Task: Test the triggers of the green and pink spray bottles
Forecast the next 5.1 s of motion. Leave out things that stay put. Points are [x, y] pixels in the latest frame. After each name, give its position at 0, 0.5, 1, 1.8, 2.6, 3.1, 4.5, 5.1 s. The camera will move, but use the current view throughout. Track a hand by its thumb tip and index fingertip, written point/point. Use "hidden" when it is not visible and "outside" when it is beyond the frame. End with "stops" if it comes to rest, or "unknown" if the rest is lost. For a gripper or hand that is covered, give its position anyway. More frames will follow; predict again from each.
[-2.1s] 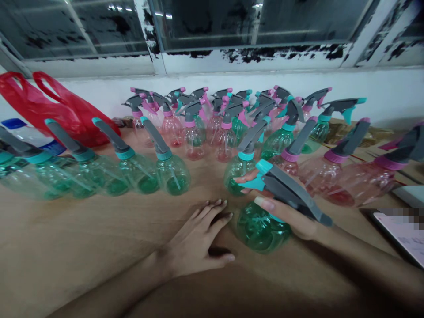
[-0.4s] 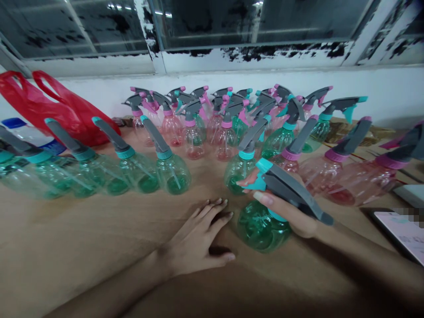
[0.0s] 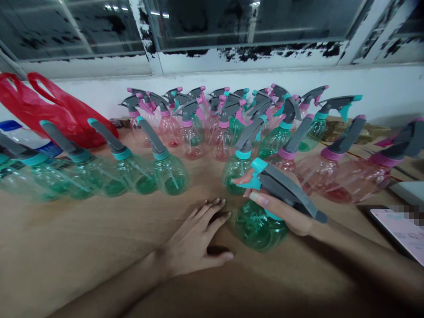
green spray bottle: [264, 215] [265, 215] [265, 215] [265, 215] [265, 216] hidden [210, 174] [203, 166]
left hand: [231, 257]/[230, 215] [231, 257]/[231, 215] [231, 257]/[231, 215] [231, 257]/[230, 216] [231, 256]/[232, 215] [233, 251]/[231, 211] [183, 258]/[185, 227] [189, 235]/[192, 215]

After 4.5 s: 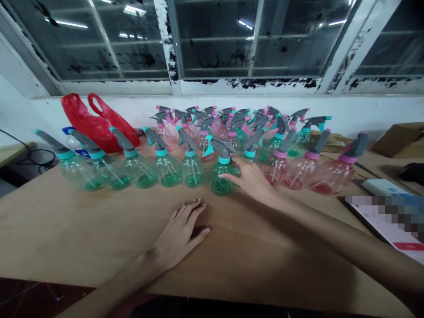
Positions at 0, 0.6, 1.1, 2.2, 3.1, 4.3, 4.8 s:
green spray bottle: [223, 170] [218, 163] stops
green spray bottle: [248, 158] [248, 158] [248, 160] [312, 217] [287, 186] [284, 183] [283, 183]
left hand: [206, 229]/[206, 206] [212, 208]/[213, 196] [252, 168]/[234, 155] [308, 241]/[269, 208] [253, 224]/[249, 199] stops
right hand: [221, 174]/[228, 161] [221, 170]/[226, 152] [286, 198]/[282, 188] [294, 195]/[294, 185] [279, 170]/[266, 162] [270, 172]/[264, 162] [270, 172]/[266, 164]

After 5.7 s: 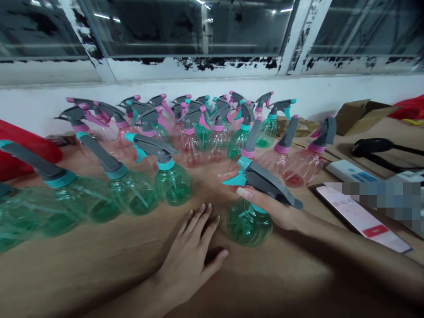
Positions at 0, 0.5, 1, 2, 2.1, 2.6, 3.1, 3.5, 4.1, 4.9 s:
right hand: [235, 194]/[227, 181] [236, 193]/[228, 178] [235, 194]/[227, 179] [238, 190]/[238, 191] [238, 190]/[237, 193] [238, 195]/[226, 181] [237, 195]/[227, 181] [237, 195]/[227, 181] [237, 196]/[227, 179] [240, 195]/[227, 187]

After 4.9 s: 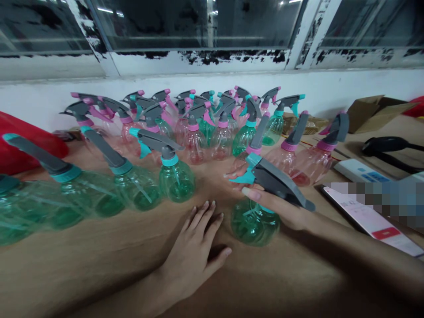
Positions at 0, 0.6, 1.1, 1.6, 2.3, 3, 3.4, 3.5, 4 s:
green spray bottle: [259, 213] [263, 214] [262, 211] [265, 205] [264, 195] [265, 194] [271, 195] [268, 194] [267, 192]
right hand: [245, 193]/[231, 185] [251, 191]/[248, 196] [247, 194]/[234, 179] [246, 194]/[237, 174] [248, 197]/[248, 183] [249, 200]/[247, 182] [254, 194]/[255, 192] [252, 192]/[251, 185] [250, 189]/[241, 174]

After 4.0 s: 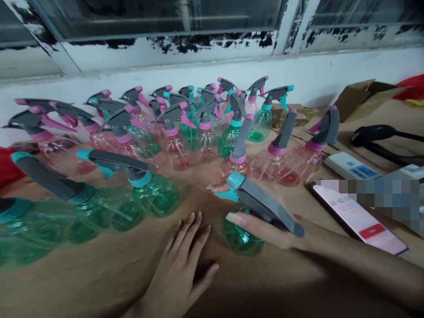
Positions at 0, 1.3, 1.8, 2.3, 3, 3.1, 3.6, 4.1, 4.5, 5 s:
green spray bottle: [249, 223] [250, 223] hidden hidden [245, 223] [239, 221] [203, 194] [194, 176] stops
pink spray bottle: [236, 168] [236, 168] [236, 168] [236, 168] [236, 168] [236, 168] [236, 168] [236, 168] [236, 168] [253, 191]
left hand: [214, 262]/[211, 228] [214, 263]/[211, 229] [214, 262]/[211, 229] [215, 262]/[211, 230] [214, 262]/[208, 233] [213, 263]/[207, 235] [212, 272]/[209, 246] [211, 270]/[209, 243] [211, 261]/[213, 235] [226, 246]/[220, 215]
right hand: [229, 220]/[221, 199] [232, 216]/[234, 210] unknown

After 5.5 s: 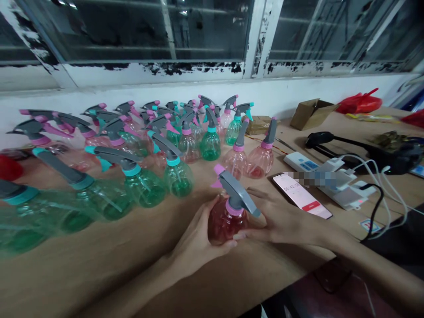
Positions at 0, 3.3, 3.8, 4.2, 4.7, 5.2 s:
pink spray bottle: [229, 216] hidden hidden hidden [224, 190] [220, 195]
left hand: [229, 237]/[219, 197] [208, 239]/[208, 213] stops

